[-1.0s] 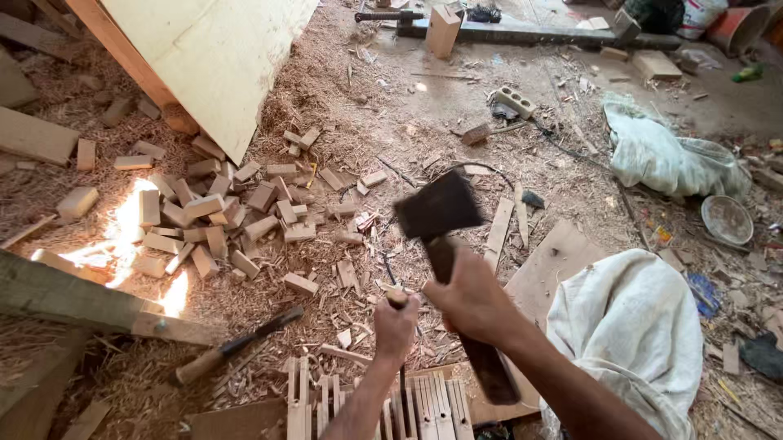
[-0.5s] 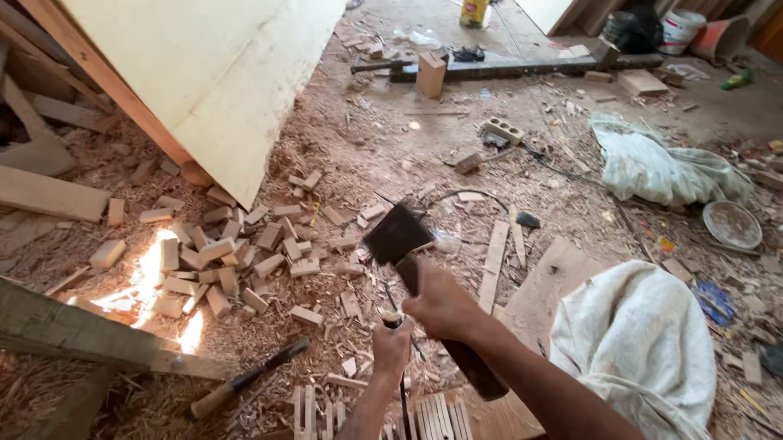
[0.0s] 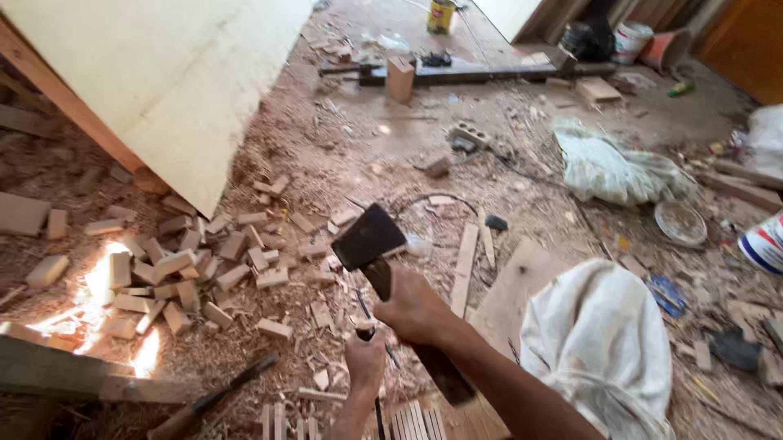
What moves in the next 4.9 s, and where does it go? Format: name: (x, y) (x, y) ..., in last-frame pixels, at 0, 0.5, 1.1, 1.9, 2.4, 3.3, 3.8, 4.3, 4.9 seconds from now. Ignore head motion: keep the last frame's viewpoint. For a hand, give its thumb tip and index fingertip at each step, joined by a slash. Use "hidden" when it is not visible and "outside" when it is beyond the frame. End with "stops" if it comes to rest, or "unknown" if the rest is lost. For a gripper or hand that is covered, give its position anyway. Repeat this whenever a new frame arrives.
hatchet with dark head and wooden handle: (387, 287) (419, 269) (408, 292) (409, 350) (418, 320) outside outside outside outside
narrow chisel with round wooden handle: (369, 362) (373, 351) (375, 367) (380, 385) (378, 371) (368, 360) (363, 368) (360, 408) (348, 433)
left hand: (380, 328)/(382, 336) (383, 316)/(380, 324) (389, 340)/(390, 350) (387, 346)/(389, 350) (394, 353)/(396, 360) (372, 326)/(374, 330) (367, 342)/(368, 345) (381, 387)/(377, 409) (362, 404)/(358, 415)
right hand: (384, 327)/(387, 314) (407, 301)/(419, 290) (400, 320)/(406, 306) (418, 375)/(417, 356) (403, 344)/(407, 331) outside outside outside outside

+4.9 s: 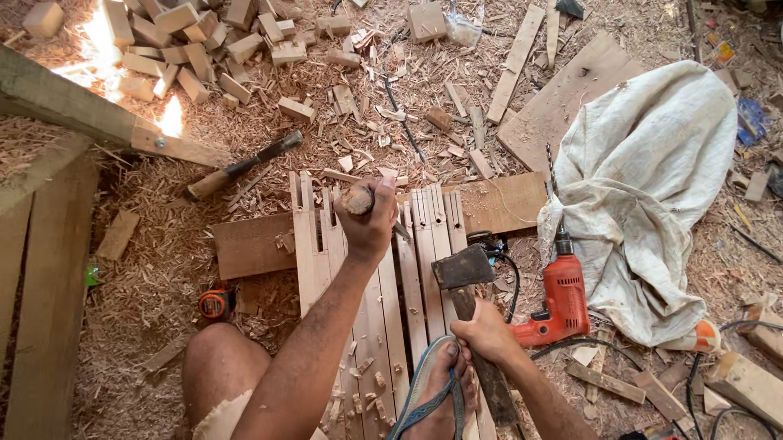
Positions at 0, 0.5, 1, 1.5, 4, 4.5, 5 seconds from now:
hatchet with dark head and wooden handle: (471, 315) (545, 243) (451, 207) (422, 209) hidden (462, 296) (472, 307)
narrow chisel with round wooden handle: (372, 210) (400, 186) (403, 200) (397, 216) hidden (418, 250) (388, 157)
left hand: (388, 185)/(383, 195) (424, 166)/(422, 181) (430, 171)/(429, 173) (426, 171)/(419, 163) (443, 201)/(428, 216) (446, 235)/(428, 252) (415, 133)/(405, 160)
right hand: (455, 326)/(461, 326) (506, 270)/(515, 263) (450, 247)/(461, 219) (438, 233)/(432, 181) unknown

